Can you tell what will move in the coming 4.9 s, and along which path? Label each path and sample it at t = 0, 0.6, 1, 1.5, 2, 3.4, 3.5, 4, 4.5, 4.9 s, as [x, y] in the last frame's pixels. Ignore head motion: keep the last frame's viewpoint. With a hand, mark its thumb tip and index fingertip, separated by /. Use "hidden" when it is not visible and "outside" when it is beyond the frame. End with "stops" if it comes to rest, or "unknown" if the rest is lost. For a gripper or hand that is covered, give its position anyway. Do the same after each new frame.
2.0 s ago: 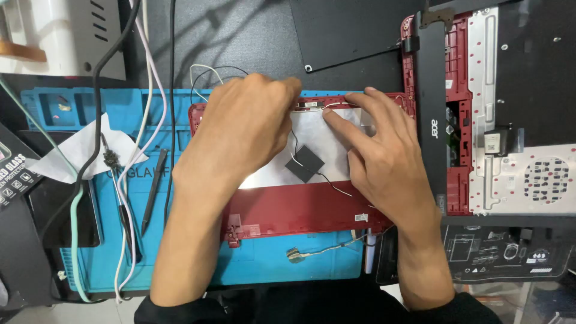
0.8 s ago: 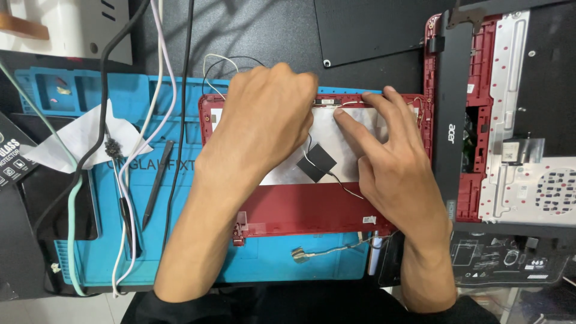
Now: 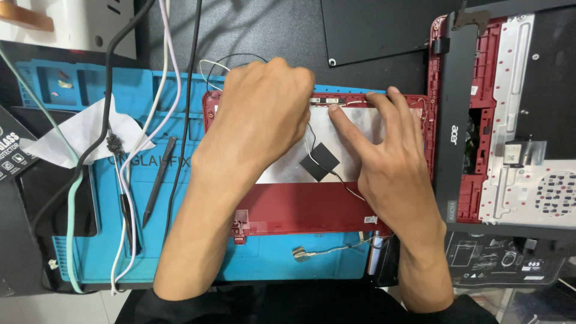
thin white antenna wire: [212, 63] [262, 98] [194, 116] [181, 122] [262, 110] [190, 128] [191, 128] [172, 141] [166, 161] [189, 135]
left hand: [300, 96]/[289, 98] [244, 93]/[231, 92] [152, 119]/[138, 126] [23, 152]/[27, 167] [253, 143]/[236, 99] [297, 102]/[278, 98] [296, 102]/[277, 100] [277, 120]/[264, 111] [263, 113]/[250, 109] [297, 122]/[277, 115]
right hand: [375, 151]/[333, 108] [375, 150]/[334, 106] [372, 150]/[334, 109] [374, 150]/[335, 110] [379, 158]/[333, 109] [363, 154]/[321, 111] [361, 158]/[321, 111] [359, 157]/[319, 108] [366, 156]/[332, 108] [368, 153]/[333, 107]

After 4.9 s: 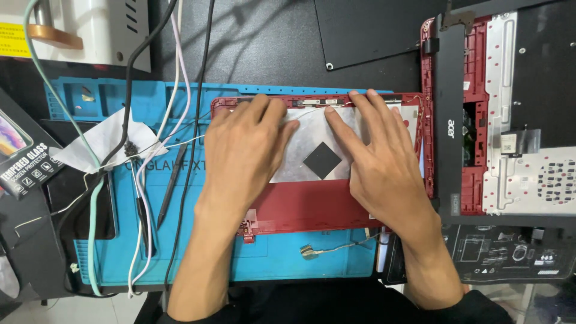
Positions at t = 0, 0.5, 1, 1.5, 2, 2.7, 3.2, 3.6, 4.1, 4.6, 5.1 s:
thin white antenna wire: [198, 138] [224, 128] [227, 129] [225, 126] [225, 136] [201, 137] [203, 138] [203, 141] [205, 139] [205, 134] [204, 134]
left hand: [296, 124]/[278, 118] [321, 107]/[308, 115] [322, 109]/[311, 113] [316, 117]/[316, 108] [308, 125]/[316, 108] [289, 115]/[281, 114] [287, 113]/[279, 114] [288, 113]/[279, 112] [285, 123]/[281, 109] [285, 132]/[293, 111] [288, 126]/[287, 116]
right hand: [365, 152]/[329, 109] [366, 149]/[334, 108] [365, 148]/[334, 107] [366, 149]/[333, 108] [364, 149]/[333, 104] [338, 156]/[313, 118] [324, 152]/[310, 112] stops

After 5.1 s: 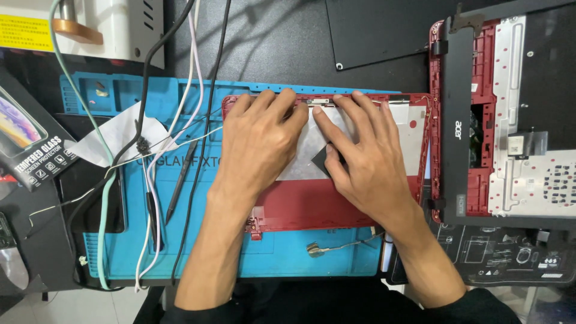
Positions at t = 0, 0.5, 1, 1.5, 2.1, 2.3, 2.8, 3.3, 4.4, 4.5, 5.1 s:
thin white antenna wire: [216, 130] [211, 140] [203, 153] [197, 159] [194, 153] [195, 148] [195, 148] [199, 134] [198, 127] [198, 128] [187, 128]
left hand: [298, 123]/[298, 113] [293, 128]/[298, 113] [289, 132]/[294, 115] [284, 136]/[293, 113] [282, 132]/[287, 108] [278, 123]/[285, 98] [277, 121]/[282, 107] [279, 111]/[286, 95] [272, 120]/[280, 104] [271, 121]/[280, 103] [249, 125]/[264, 102]
right hand: [331, 149]/[318, 111] [334, 152]/[318, 120] [324, 149]/[313, 109] [324, 152]/[311, 110] [323, 154]/[303, 115] [323, 154]/[303, 115] [321, 155]/[303, 114] [319, 154]/[300, 114] [317, 153]/[302, 111] [316, 153]/[302, 111] [314, 126]/[303, 111]

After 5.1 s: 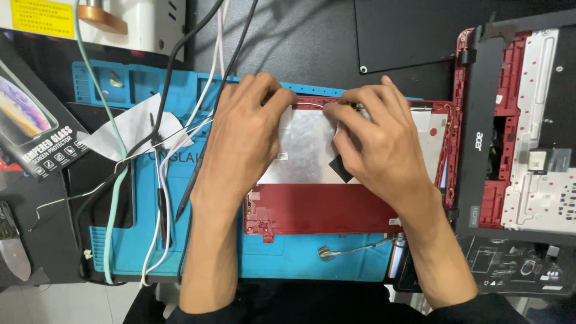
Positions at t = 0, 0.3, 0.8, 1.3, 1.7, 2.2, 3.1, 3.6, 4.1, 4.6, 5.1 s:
left hand: [272, 121]/[290, 99] [272, 121]/[290, 101] [272, 117]/[288, 100] [272, 120]/[286, 100] [272, 118]/[284, 106] [276, 116]/[284, 111] [276, 114]/[285, 103] [270, 111]/[284, 87] [267, 110]/[282, 86] [264, 111]/[276, 89] [266, 101]/[274, 86]
right hand: [338, 125]/[329, 110] [335, 121]/[326, 106] [337, 124]/[322, 106] [339, 127]/[321, 105] [341, 128]/[316, 102] [344, 130]/[317, 101] [341, 127]/[303, 105] [344, 132]/[302, 107] [344, 133]/[302, 106] [344, 136]/[303, 107] [341, 136]/[313, 114]

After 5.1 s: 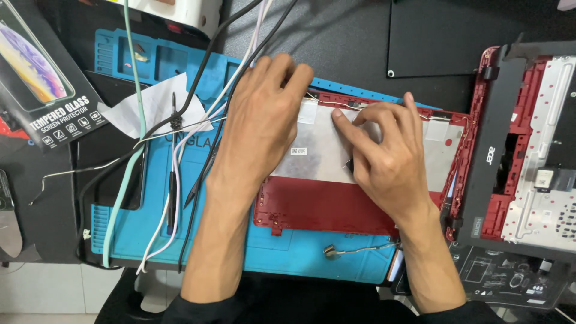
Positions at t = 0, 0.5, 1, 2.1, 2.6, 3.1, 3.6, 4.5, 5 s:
thin white antenna wire: [221, 119] [214, 125] [210, 125] [206, 128] [206, 127] [207, 126] [215, 123] [216, 117] [214, 118]
left hand: [290, 97]/[301, 82] [295, 96]/[295, 88] [300, 97]/[296, 90] [297, 99]/[293, 91] [296, 101]/[292, 93] [299, 101]/[294, 92] [301, 105]/[302, 99] [291, 106]/[301, 94] [296, 103]/[299, 92]
right hand: [358, 139]/[334, 115] [357, 136]/[342, 117] [358, 138]/[345, 120] [363, 133]/[352, 106] [362, 132]/[353, 107] [362, 133]/[355, 108] [362, 131]/[355, 110] [366, 135]/[347, 102] [367, 136]/[344, 105]

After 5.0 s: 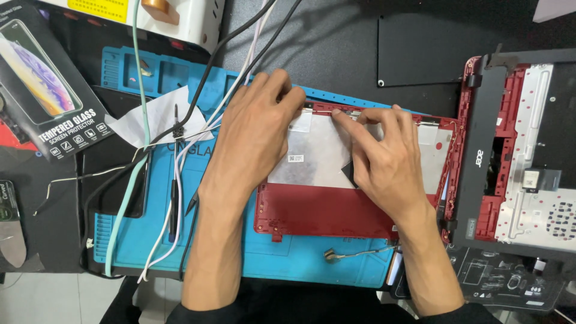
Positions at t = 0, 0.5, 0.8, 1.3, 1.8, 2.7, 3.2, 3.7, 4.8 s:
thin white antenna wire: [215, 127] [214, 129] [213, 129] [209, 133] [226, 132] [224, 131] [222, 131] stops
left hand: [293, 111]/[297, 101] [292, 112]/[295, 102] [292, 110]/[294, 101] [292, 109]/[293, 100] [294, 121]/[308, 110] [297, 124]/[306, 115] [299, 114]/[302, 104] [302, 117]/[301, 104] [307, 113]/[306, 108]
right hand: [362, 142]/[339, 113] [356, 136]/[351, 118] [357, 137]/[352, 116] [354, 137]/[349, 111] [341, 134]/[342, 115] [340, 134]/[339, 116] [347, 138]/[333, 117] [350, 147]/[325, 124] [347, 138]/[347, 118]

